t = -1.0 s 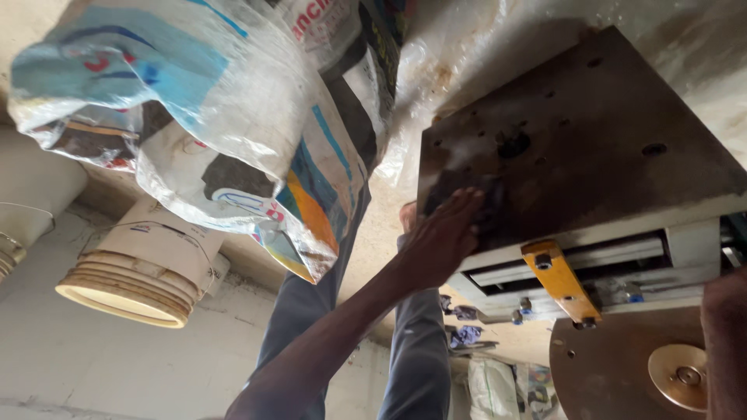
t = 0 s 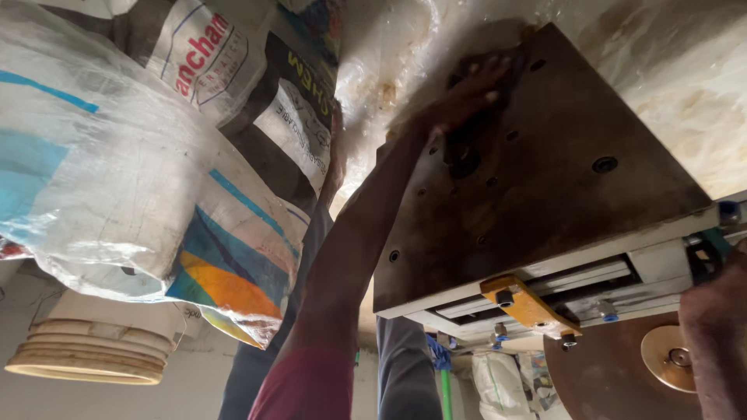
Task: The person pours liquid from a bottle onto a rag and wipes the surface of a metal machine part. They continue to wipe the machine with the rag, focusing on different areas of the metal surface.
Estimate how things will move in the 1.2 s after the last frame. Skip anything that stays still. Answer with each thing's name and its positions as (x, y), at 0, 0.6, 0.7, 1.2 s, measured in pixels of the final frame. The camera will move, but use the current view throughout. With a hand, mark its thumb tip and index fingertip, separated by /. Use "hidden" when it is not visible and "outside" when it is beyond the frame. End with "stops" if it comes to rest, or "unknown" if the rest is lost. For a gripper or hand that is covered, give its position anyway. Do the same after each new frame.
dark rag: (488, 77) (548, 52) (566, 54) (640, 112)
left hand: (505, 99)/(517, 59) (566, 75)/(589, 48) (569, 78)/(587, 70) (625, 153)/(650, 152)
right hand: (707, 243)/(716, 231) (739, 240)/outside (740, 238)/outside (722, 227)/outside

